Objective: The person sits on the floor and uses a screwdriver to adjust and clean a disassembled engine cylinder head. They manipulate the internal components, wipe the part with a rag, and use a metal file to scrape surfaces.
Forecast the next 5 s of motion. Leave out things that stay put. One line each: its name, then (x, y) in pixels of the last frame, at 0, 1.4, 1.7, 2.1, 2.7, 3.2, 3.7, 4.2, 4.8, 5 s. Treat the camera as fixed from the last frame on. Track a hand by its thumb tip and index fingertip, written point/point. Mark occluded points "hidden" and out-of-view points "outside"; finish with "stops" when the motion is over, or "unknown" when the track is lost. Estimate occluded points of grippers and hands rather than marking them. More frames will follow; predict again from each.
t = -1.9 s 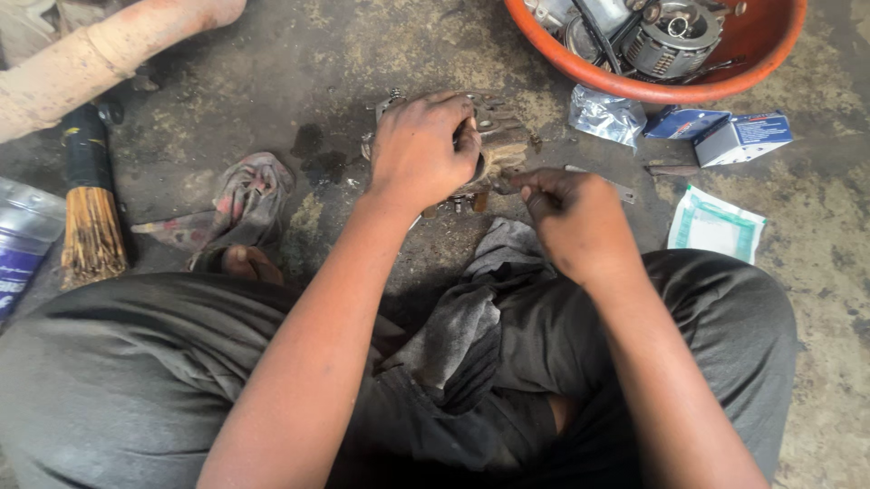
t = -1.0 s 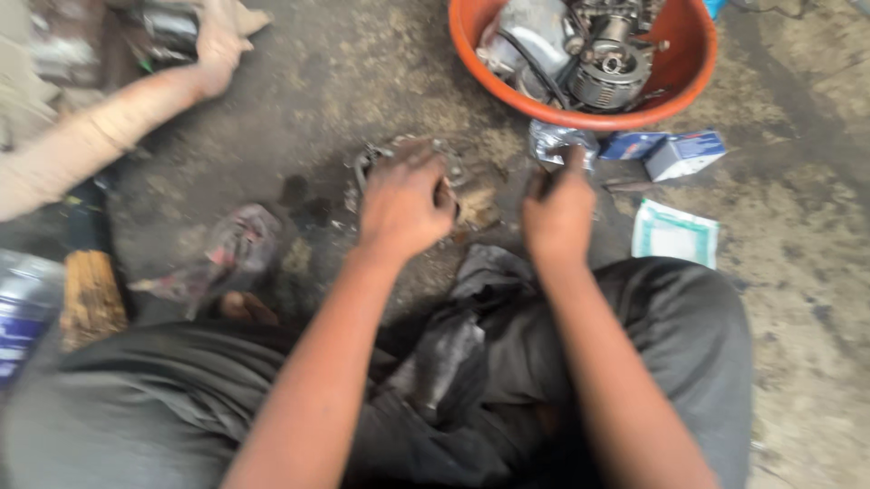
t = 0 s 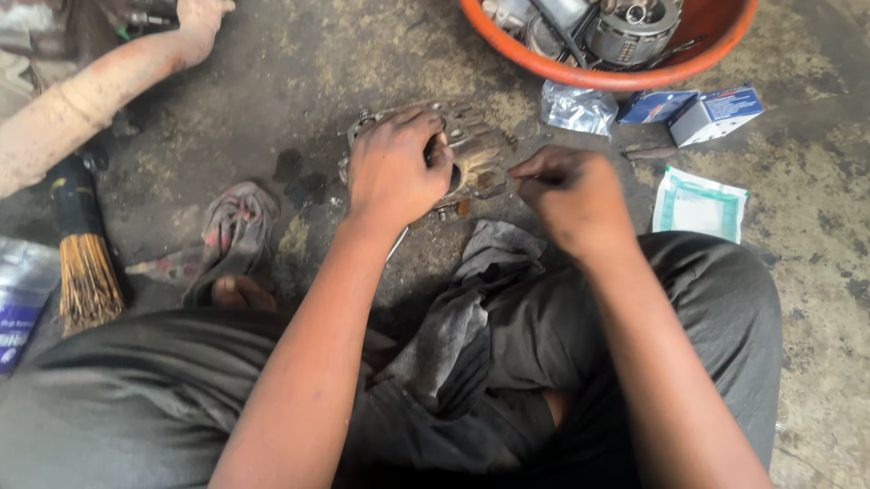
engine cylinder head: (438, 156) (435, 165) (434, 182) (432, 176) (431, 157) (430, 153) (428, 148) (423, 149) (426, 139) (428, 135)
green-handled screwdriver: (514, 182) hidden hidden (502, 203) (495, 184) (503, 179) (517, 185) (494, 176) stops
left hand: (439, 143)/(435, 133) (438, 137)/(436, 116) (437, 178)/(433, 164) (414, 163)/(418, 128) (421, 152)/(416, 107) (417, 146)/(416, 116) (424, 147)/(421, 120) (422, 149)/(422, 133) (432, 154)/(428, 131) (428, 153)/(426, 131)
right hand: (517, 194)/(512, 185) (492, 214)/(486, 194) (540, 183)/(546, 180) (520, 205)/(518, 191) (507, 184)/(496, 174) (518, 187)/(507, 175) (496, 191)/(494, 183) (493, 164)/(507, 174) (498, 85)/(493, 118) (514, 94)/(505, 114)

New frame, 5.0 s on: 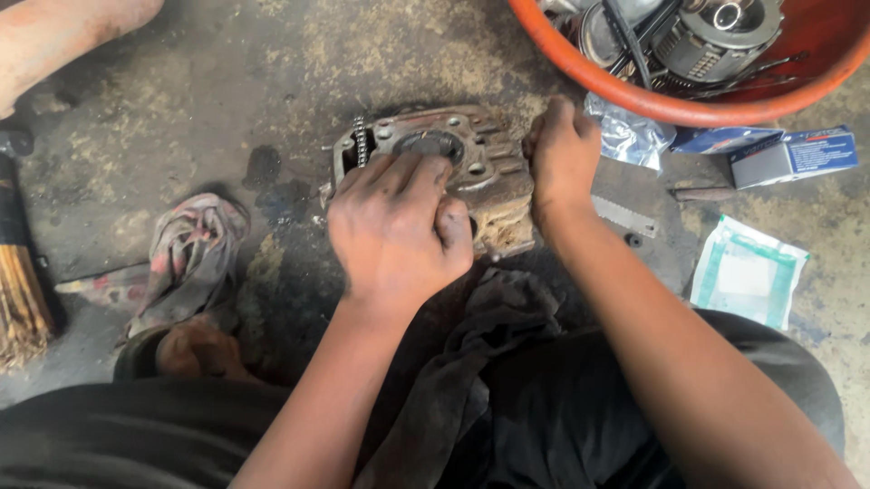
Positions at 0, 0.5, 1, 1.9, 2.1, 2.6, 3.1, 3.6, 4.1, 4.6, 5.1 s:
engine cylinder head: (443, 177) (442, 170) (448, 186) (453, 197) (446, 199) (433, 200) (433, 192) (443, 195) (454, 195) (447, 192) (449, 200)
green-handled screwdriver: (521, 227) (518, 227) (555, 263) (529, 239) (521, 238) (527, 236) (525, 241) (527, 241) (530, 240) (517, 237) (526, 240)
left hand: (442, 202)/(441, 169) (437, 192)/(436, 162) (431, 200)/(438, 172) (437, 208)/(445, 178) (434, 204)/(438, 181) (459, 201)/(450, 159) (464, 202)/(453, 161) (458, 203)/(450, 164) stops
right hand: (559, 97)/(543, 124) (539, 173)/(545, 193) (561, 242)/(569, 253) (557, 249)/(540, 235) (543, 249)/(533, 230) (502, 271)/(535, 233) (505, 263)/(533, 247) (600, 228)/(593, 179) (546, 255)/(541, 239) (499, 272)/(526, 227) (565, 224)/(585, 212)

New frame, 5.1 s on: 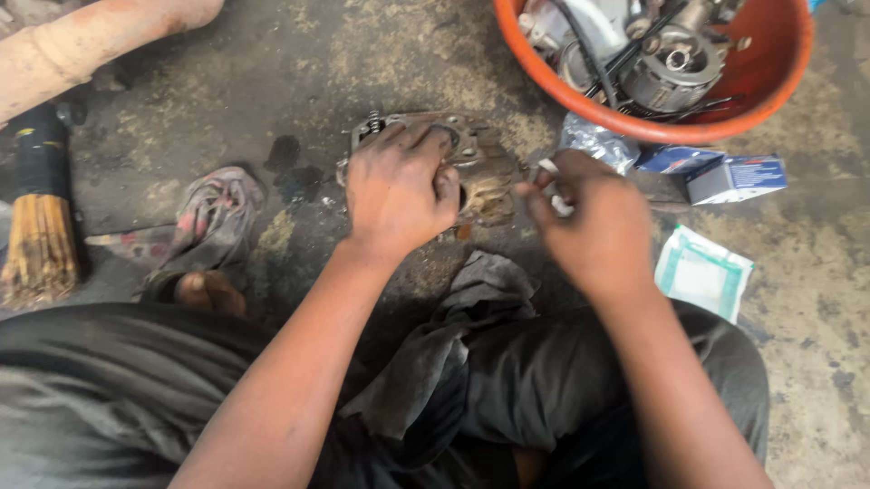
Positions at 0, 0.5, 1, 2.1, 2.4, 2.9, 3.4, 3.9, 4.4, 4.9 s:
engine cylinder head: (438, 168) (444, 166) (439, 165) (442, 169) (459, 165) (450, 164) (446, 161) (446, 160) (445, 168) (448, 161)
short metal scraper blade: (549, 167) hidden hidden (530, 202) hidden hidden hidden hidden (562, 170) hidden
right hand: (530, 195)/(547, 188) (526, 225)/(517, 213) (486, 234)/(504, 215) (548, 224)/(538, 199) (523, 224)/(521, 212) (523, 219)/(514, 212) (529, 237)/(507, 211) (516, 193)/(527, 206) (583, 184)/(572, 190) (513, 219)/(510, 211)

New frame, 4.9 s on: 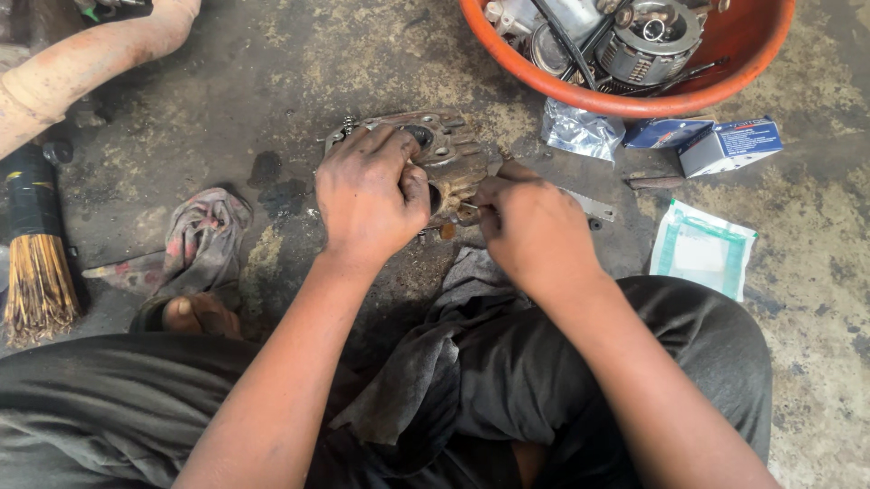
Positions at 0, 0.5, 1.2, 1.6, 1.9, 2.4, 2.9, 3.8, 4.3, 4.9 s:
short metal scraper blade: hidden hidden (653, 78) (485, 204) hidden hidden hidden hidden hidden (568, 142)
right hand: (487, 216)/(484, 209) (455, 234)/(484, 202) (612, 112)/(632, 134) (514, 213)/(505, 199) (492, 214)/(490, 205) (452, 240)/(484, 199) (454, 234)/(504, 224) (441, 241)/(501, 203) (442, 235)/(495, 217) (547, 154)/(565, 187)

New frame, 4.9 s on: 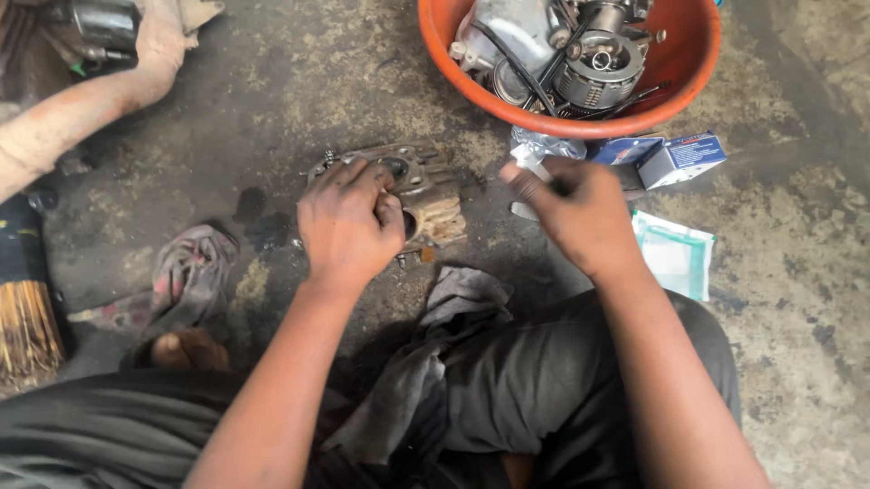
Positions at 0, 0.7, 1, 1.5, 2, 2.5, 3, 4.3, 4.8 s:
engine cylinder head: (394, 196) (396, 192) (399, 192) (400, 192) (400, 190) (396, 192) (394, 194) (406, 244) (394, 190)
green-handled screwdriver: (457, 227) (460, 230) (462, 234) (458, 231) (455, 227) (451, 224) (449, 230) (486, 178) hidden
left hand: (379, 199)/(384, 188) (382, 197)/(386, 185) (386, 192)/(390, 178) (391, 197)/(391, 182) (387, 199)/(391, 174) (389, 201)/(391, 177) (387, 200)/(389, 174) (377, 192)/(347, 207) (411, 210)/(318, 159)
right hand: (511, 175)/(532, 204) (423, 253)/(483, 246) (421, 249)/(483, 259) (499, 203)/(532, 231) (481, 238)/(495, 239) (471, 236)/(471, 228) (438, 252)/(464, 236) (438, 178)/(449, 194) (468, 160)/(448, 145)

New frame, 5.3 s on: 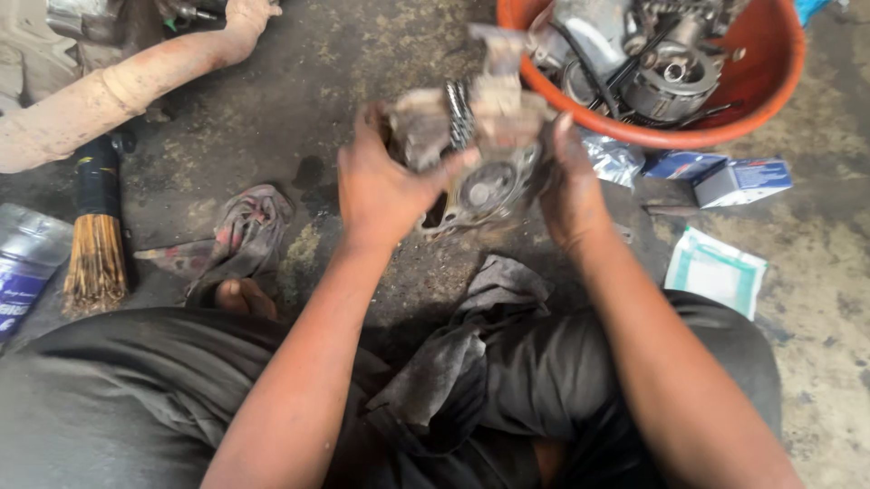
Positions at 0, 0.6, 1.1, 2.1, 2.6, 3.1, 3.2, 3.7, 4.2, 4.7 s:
engine cylinder head: (469, 152) (436, 198) (427, 201) (411, 194) (410, 194) (407, 194) (406, 195) (409, 193) stops
left hand: (471, 155)/(379, 107) (400, 138)/(389, 165) (392, 144)/(380, 175) (380, 141)/(360, 168) (382, 146)/(362, 170) (382, 146)/(360, 171) (382, 146)/(361, 170) (382, 146)/(362, 173) (382, 144)/(368, 172) (385, 143)/(371, 171)
right hand: (568, 115)/(525, 105) (510, 128)/(480, 148) (506, 138)/(478, 164) (494, 238)/(493, 243) (487, 240)/(494, 246) (497, 237)/(491, 237) (502, 243)/(493, 240) (500, 245)/(494, 245) (518, 217)/(503, 217) (511, 270)/(485, 248)

